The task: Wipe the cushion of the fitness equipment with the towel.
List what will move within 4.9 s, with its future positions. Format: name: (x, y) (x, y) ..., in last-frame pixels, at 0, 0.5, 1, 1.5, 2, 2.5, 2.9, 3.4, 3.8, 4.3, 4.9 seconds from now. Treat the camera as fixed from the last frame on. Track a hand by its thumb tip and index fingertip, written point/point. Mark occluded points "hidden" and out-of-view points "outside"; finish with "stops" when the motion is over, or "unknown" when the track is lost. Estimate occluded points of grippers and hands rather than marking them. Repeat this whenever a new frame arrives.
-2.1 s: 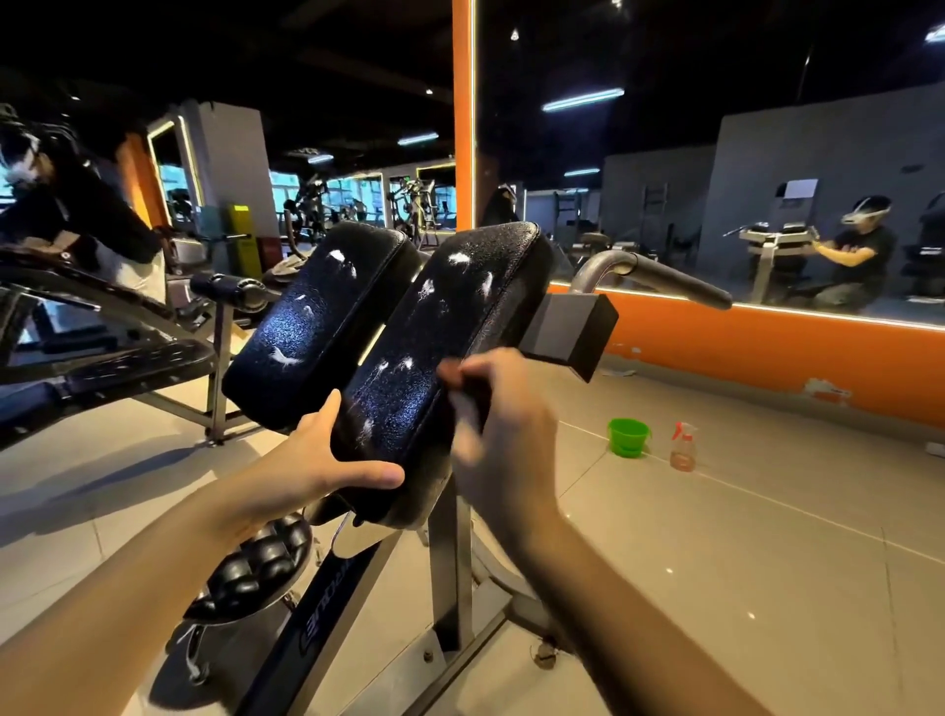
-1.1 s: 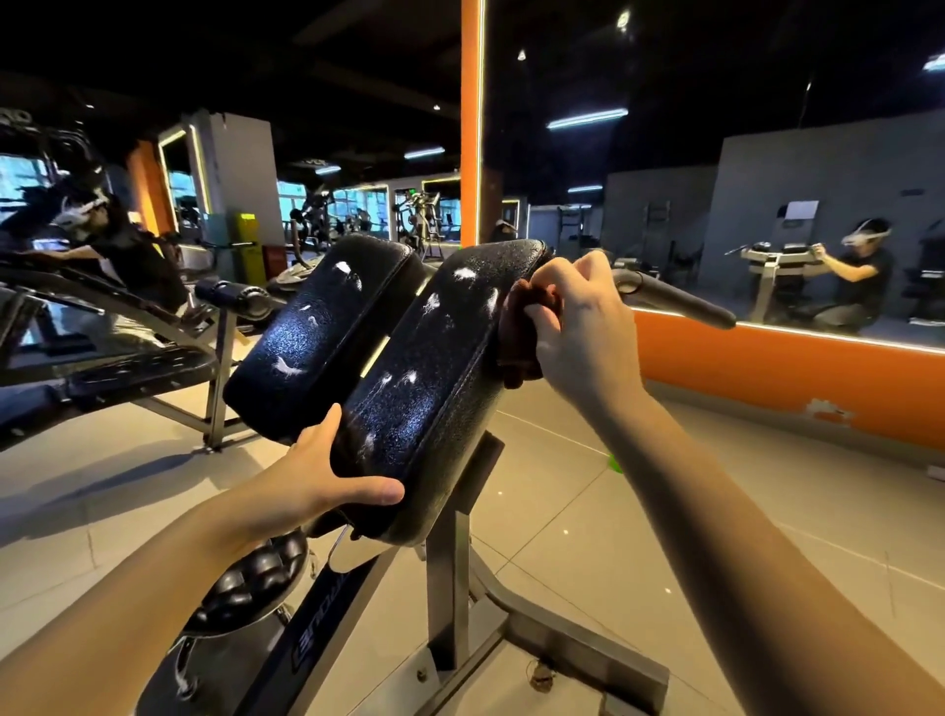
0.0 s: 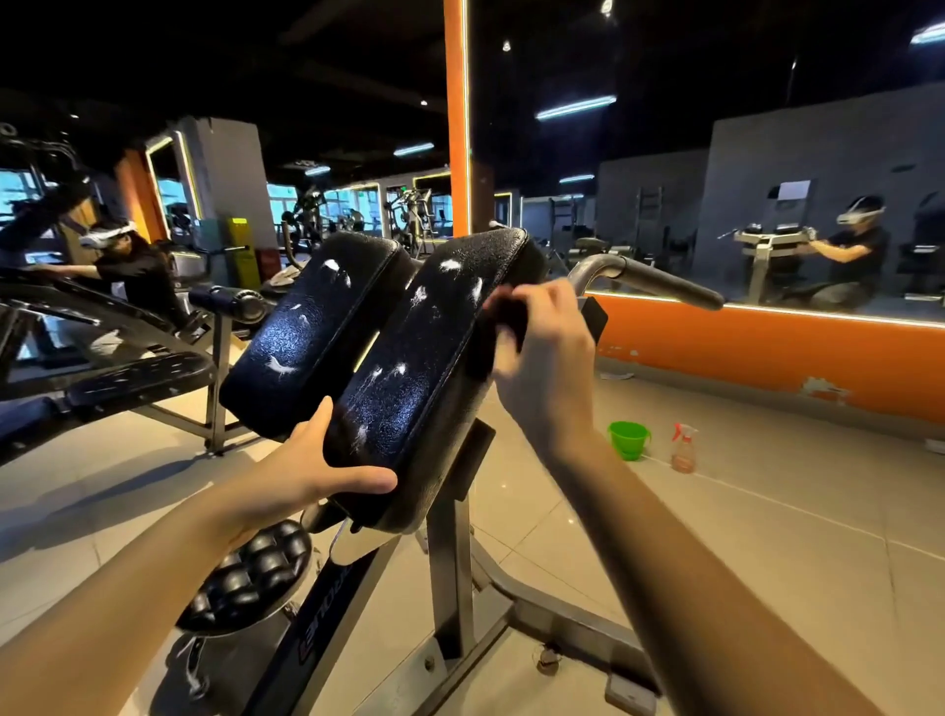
reddish-brown towel: (496, 322) (479, 437) (413, 549) (385, 466) (278, 218) (304, 344) (382, 354) (478, 240) (371, 387) (371, 396) (347, 381)
left hand: (395, 487)/(341, 390) (395, 482)/(339, 396) (391, 487)/(337, 400) (340, 428)/(376, 417) (268, 215)/(267, 235) (299, 306)/(289, 336) (379, 337)/(371, 350) (486, 234)/(482, 250) (375, 382)/(377, 394) (374, 398)/(359, 399) (353, 373)/(358, 388)
right hand: (509, 334)/(509, 310) (485, 442)/(479, 413) (421, 540)/(416, 505) (394, 436)/(405, 436) (295, 185)/(319, 206) (459, 240)/(454, 200) (514, 265)/(484, 231) (511, 255)/(474, 234) (506, 262)/(468, 232) (513, 286)/(475, 239) (508, 270)/(473, 237)

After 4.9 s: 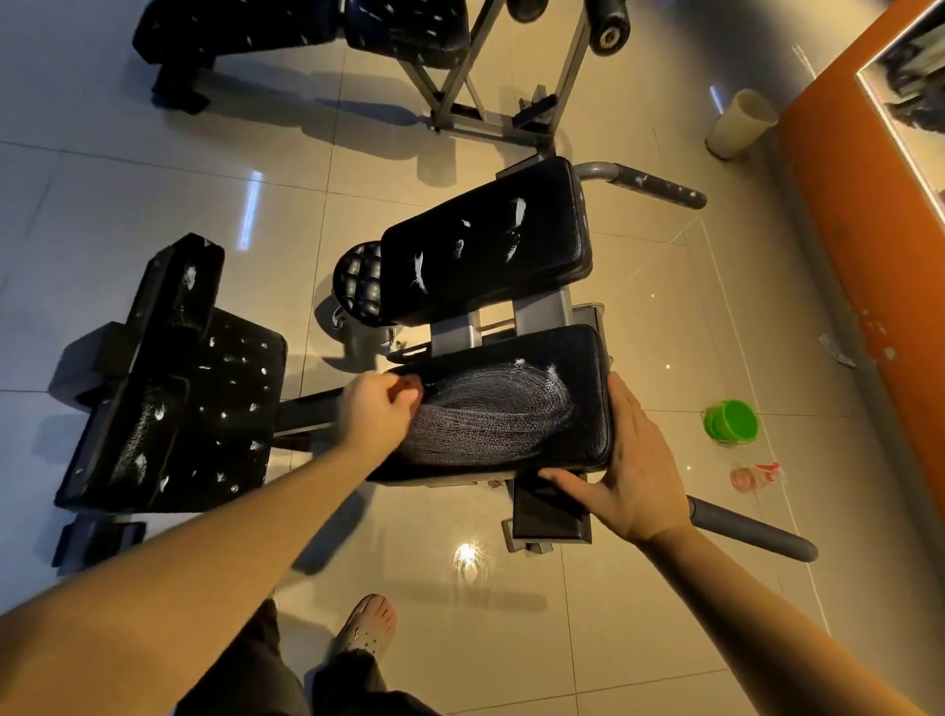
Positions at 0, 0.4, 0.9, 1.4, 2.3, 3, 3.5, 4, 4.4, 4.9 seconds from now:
reddish-brown towel: (408, 390) (443, 404) (488, 411) (568, 414) (581, 359) (440, 408) (562, 414) (572, 416) (481, 389) (400, 380)
left hand: (413, 389)/(412, 397) (447, 410)/(447, 400) (490, 417)/(493, 407) (566, 420)/(572, 401) (587, 362)/(590, 348) (446, 414)/(440, 408) (564, 420)/(561, 411) (575, 422)/(570, 414) (492, 392)/(487, 395) (404, 366)/(402, 367)

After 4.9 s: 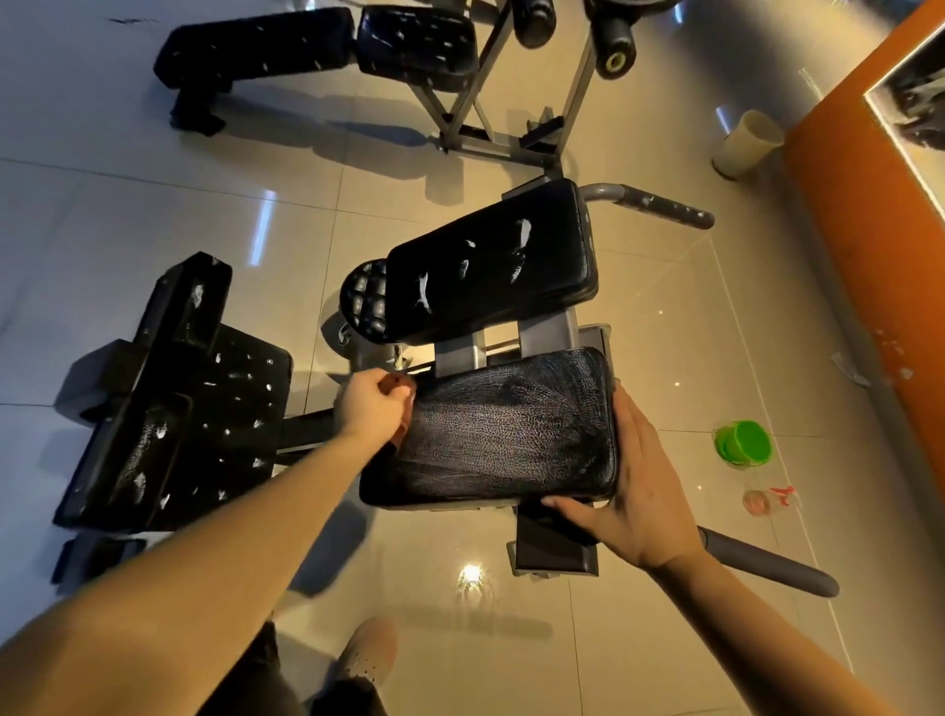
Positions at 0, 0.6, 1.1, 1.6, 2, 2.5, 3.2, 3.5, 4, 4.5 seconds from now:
reddish-brown towel: (402, 402) (369, 424) (364, 435) (399, 447) (548, 435) (574, 426) (505, 396) (570, 454) (543, 443) (521, 434)
left hand: (406, 387)/(404, 388) (369, 414)/(363, 406) (366, 418)/(364, 416) (400, 433)/(398, 429) (548, 438)/(549, 428) (569, 427)/(577, 411) (502, 389)/(510, 384) (565, 458)/(577, 444) (540, 447)/(546, 438) (521, 424)/(528, 413)

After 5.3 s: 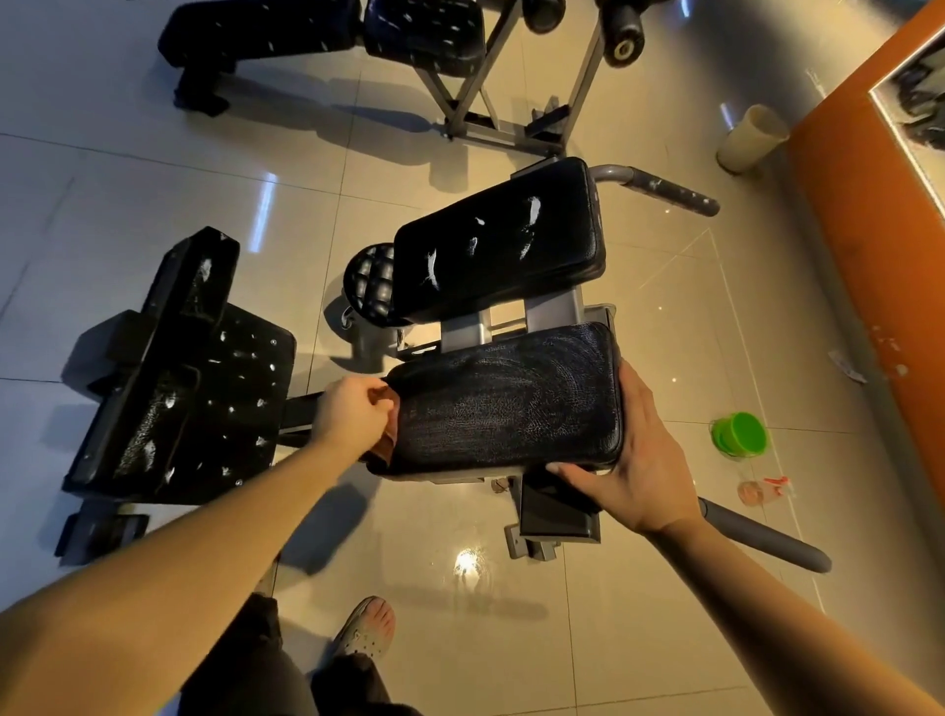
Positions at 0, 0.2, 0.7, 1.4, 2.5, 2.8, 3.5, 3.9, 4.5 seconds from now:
reddish-brown towel: (385, 424) (508, 377) (463, 366) (567, 382) (573, 402) (502, 355) (530, 416) (497, 388) (512, 374)
left hand: (386, 401)/(391, 391) (509, 361)/(515, 346) (468, 356)/(473, 348) (574, 367)/(580, 350) (580, 400)/(592, 386) (507, 354)/(512, 341) (526, 412)/(533, 399) (500, 389)/(501, 375) (518, 366)/(519, 356)
right hand: (550, 460)/(615, 354) (548, 459)/(610, 355) (549, 458)/(614, 356) (548, 459)/(607, 356) (555, 461)/(601, 350) (554, 459)/(606, 347) (553, 460)/(598, 354) stops

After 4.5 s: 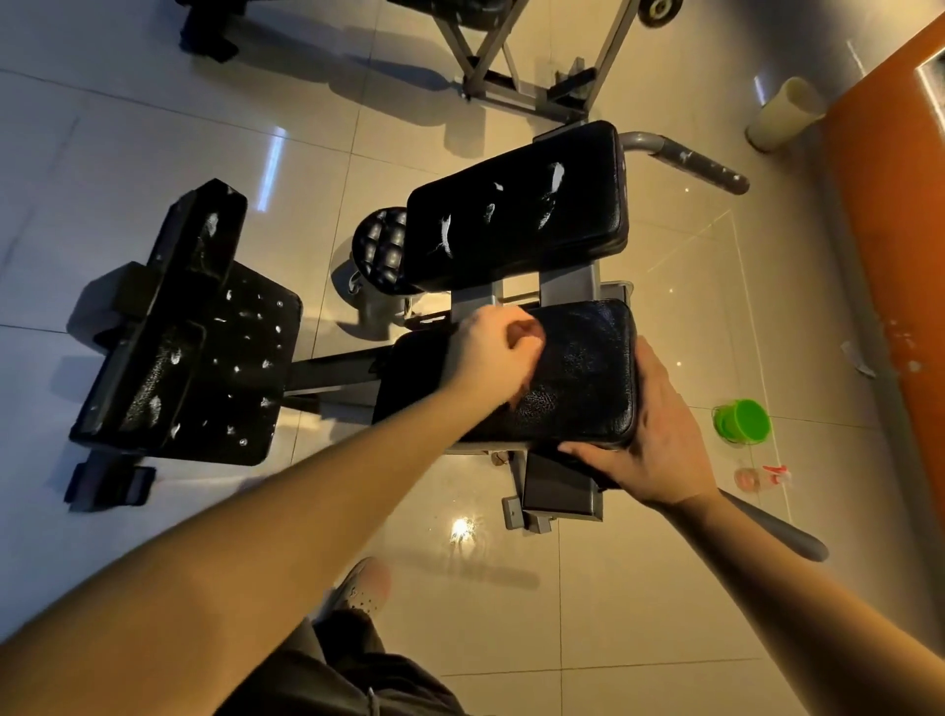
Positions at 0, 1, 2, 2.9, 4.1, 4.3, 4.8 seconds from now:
reddish-brown towel: (524, 348) (486, 308) (527, 346) (386, 407) (593, 389) (585, 318) (561, 324)
left hand: (531, 341)/(532, 330) (494, 311)/(494, 312) (536, 347)/(531, 338) (398, 383)/(395, 375) (608, 388)/(612, 374) (601, 292)/(599, 284) (572, 300)/(569, 294)
right hand: (562, 439)/(614, 331) (565, 435)/(624, 328) (564, 437)/(624, 329) (566, 437)/(630, 331) stops

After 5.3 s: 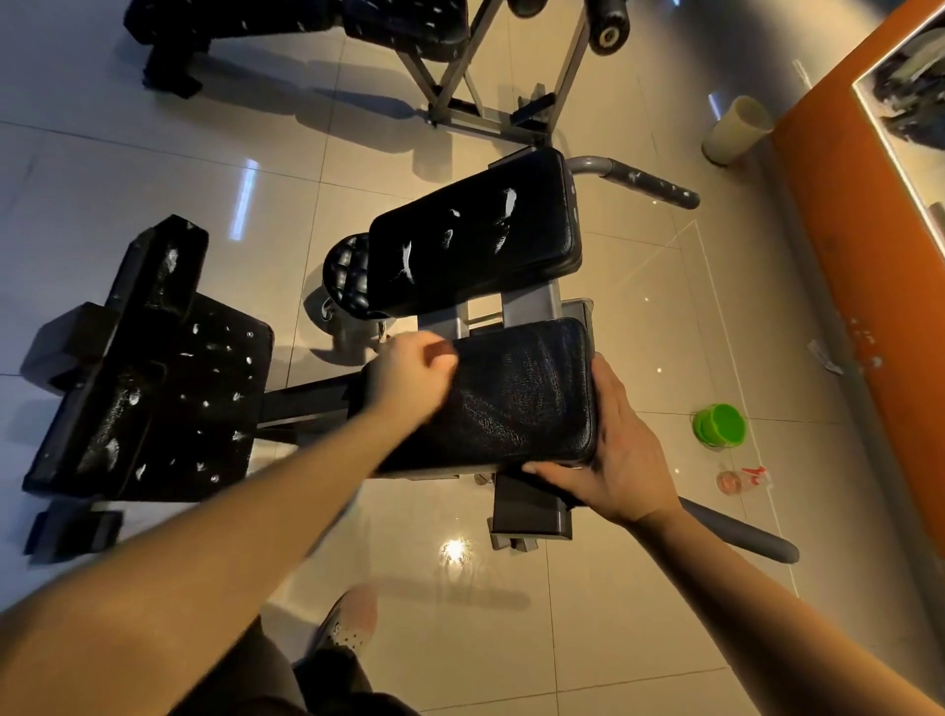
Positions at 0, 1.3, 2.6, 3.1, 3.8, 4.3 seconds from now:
reddish-brown towel: (442, 357) (478, 397) (552, 395) (489, 429) (373, 427) (381, 431)
left hand: (449, 357)/(448, 350) (482, 378)/(480, 368) (566, 381)/(569, 370) (499, 411)/(500, 403) (381, 404)/(378, 398) (386, 408)/(384, 401)

